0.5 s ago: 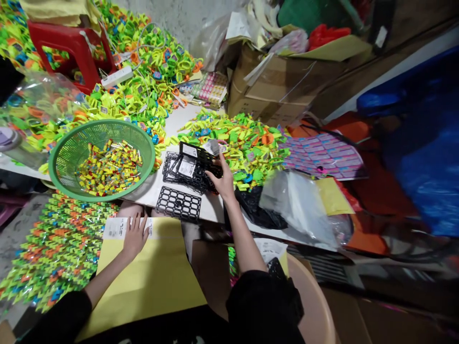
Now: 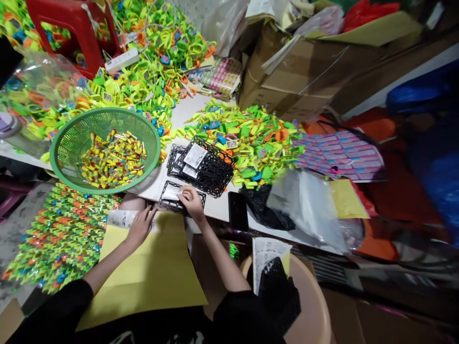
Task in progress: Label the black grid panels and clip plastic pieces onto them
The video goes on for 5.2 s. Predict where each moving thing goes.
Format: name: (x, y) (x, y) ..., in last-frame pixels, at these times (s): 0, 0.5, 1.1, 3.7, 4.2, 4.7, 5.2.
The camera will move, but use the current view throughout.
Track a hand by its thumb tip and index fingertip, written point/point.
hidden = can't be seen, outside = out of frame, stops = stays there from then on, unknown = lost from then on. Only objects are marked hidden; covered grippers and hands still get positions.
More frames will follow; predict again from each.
stack of black grid panels: (201, 165) (201, 165) (201, 165) (198, 162) (187, 160) (203, 172) (205, 170)
large yellow backing sheet: (143, 269) (348, 200) stops
strip of white labels: (123, 220) (351, 223) stops
left hand: (151, 222)/(156, 209) (163, 218)/(171, 203) (161, 217)/(169, 205) (180, 156)/(169, 149) (175, 156)/(166, 147) (188, 183)/(177, 151) (189, 193)/(176, 153)
right hand: (178, 195)/(182, 191) (174, 198)/(181, 191) (177, 186)/(177, 188) (217, 169)/(226, 163) (213, 162)/(215, 156) unknown

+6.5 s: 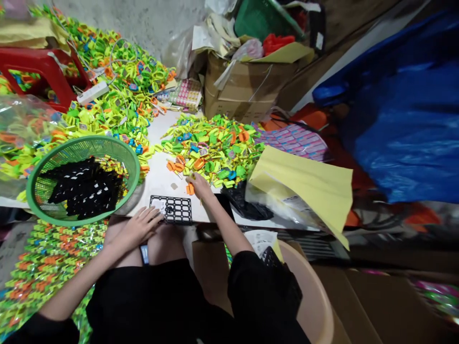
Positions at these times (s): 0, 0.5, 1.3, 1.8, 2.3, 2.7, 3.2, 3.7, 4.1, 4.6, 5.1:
black grid panel: (171, 209) (169, 205) (171, 207) (170, 208) (166, 213) (173, 215) (174, 215) (171, 218) (169, 220) (169, 217) (170, 214)
orange plastic piece: hidden (213, 181) (162, 192) (160, 191) (159, 188) (172, 185) (178, 187) (167, 193) (160, 199) (152, 195) (152, 194)
left hand: (152, 227)/(158, 212) (155, 196)/(154, 194) (158, 208)/(152, 197) (157, 208)/(152, 198) (153, 205)/(151, 197) (165, 212)/(166, 201) (166, 211)/(169, 202) (164, 212)/(159, 200) (162, 212)/(152, 201) (161, 210)/(149, 196) (153, 197)/(152, 193)
right hand: (191, 182)/(186, 181) (197, 176)/(195, 177) (153, 193)/(152, 192) (155, 194)/(153, 191) (158, 193)/(156, 191) (171, 190)/(169, 188) (172, 192)/(172, 191) (157, 194)/(157, 193) (153, 201)/(151, 199) (159, 197)/(157, 194) (187, 195)/(188, 195)

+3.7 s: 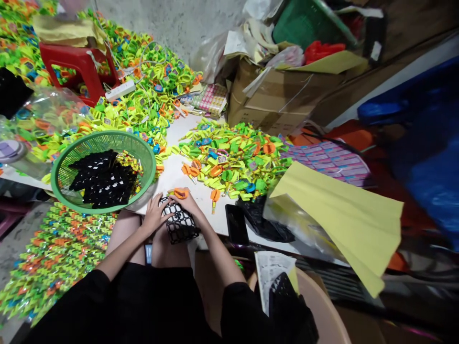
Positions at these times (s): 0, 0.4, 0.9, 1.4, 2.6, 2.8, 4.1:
black grid panel: (179, 221) (176, 222) (178, 219) (180, 215) (176, 218) (178, 220) (190, 214)
black smartphone: (237, 224) (237, 224) (237, 224) (237, 224) (237, 224) (237, 224) (180, 226)
orange plastic piece: (179, 194) (171, 199) (163, 194) (163, 194) (164, 197) (163, 194) (165, 192)
orange plastic piece: (215, 196) (215, 196) (215, 196) (210, 191) (170, 193) stops
left hand: (173, 214)/(170, 200) (172, 212)/(162, 200) (171, 211)/(161, 195) (164, 196)/(164, 193) (164, 199)/(163, 198) (164, 197)/(163, 195) (166, 219)/(181, 217)
right hand: (170, 194)/(169, 193) (164, 200)/(162, 198) (171, 198)/(169, 194) (200, 200)/(201, 200) (165, 197)/(164, 195) (164, 196)/(164, 193) (181, 231)/(192, 214)

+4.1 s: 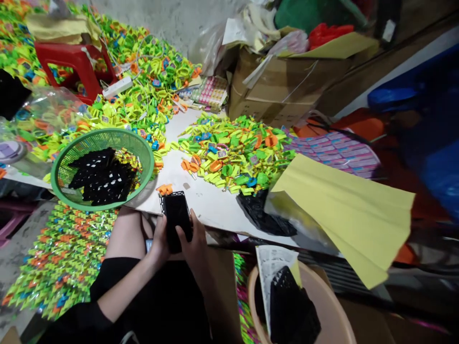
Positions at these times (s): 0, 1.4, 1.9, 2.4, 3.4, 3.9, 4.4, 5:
black grid panel: (164, 204) (164, 204) (164, 204) (179, 209) (176, 213) stops
black smartphone: (177, 222) (170, 220) (210, 223) (229, 213) stops
left hand: (163, 215)/(179, 213) (161, 219)/(169, 216) (205, 214)/(208, 215) (177, 216)/(180, 215) (165, 218)/(163, 203) unknown
right hand: (179, 227)/(189, 209) (171, 241)/(182, 211) (214, 235)/(212, 220) (233, 225)/(241, 215) (234, 230)/(243, 221) (237, 222)/(242, 218) (237, 218)/(239, 222) (233, 214)/(242, 225)

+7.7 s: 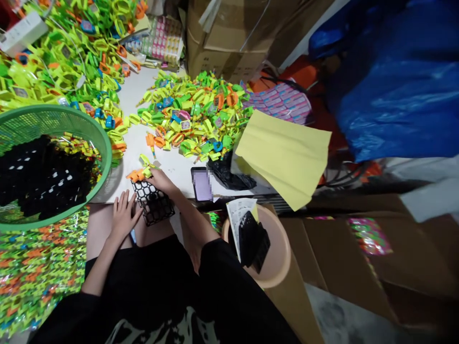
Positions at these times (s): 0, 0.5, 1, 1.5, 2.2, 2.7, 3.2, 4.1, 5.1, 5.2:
right hand: (142, 178)/(143, 176) (144, 182)/(142, 173) (192, 201)/(198, 191) (197, 202)/(201, 192) (194, 203)/(196, 195) (197, 202)/(201, 193) (197, 201)/(201, 193) (198, 200)/(202, 192) (200, 196)/(204, 189) (203, 195)/(206, 189)

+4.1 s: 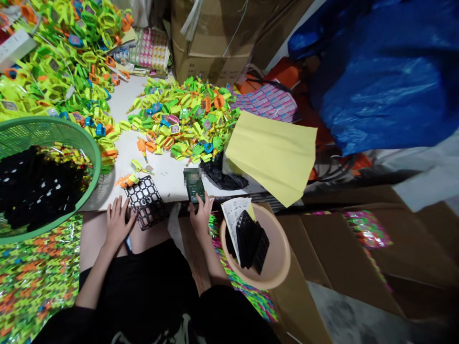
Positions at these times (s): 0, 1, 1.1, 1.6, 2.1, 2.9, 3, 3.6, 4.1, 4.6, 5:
right hand: (192, 204)/(195, 195) (194, 199)/(198, 192) (196, 198)/(200, 191) (200, 199)/(197, 193) (205, 191)/(201, 186) (203, 186)/(201, 179) (202, 186)/(201, 179) (198, 184)/(202, 176) (201, 181)/(200, 177) (201, 187)/(200, 177) (201, 187)/(200, 177)

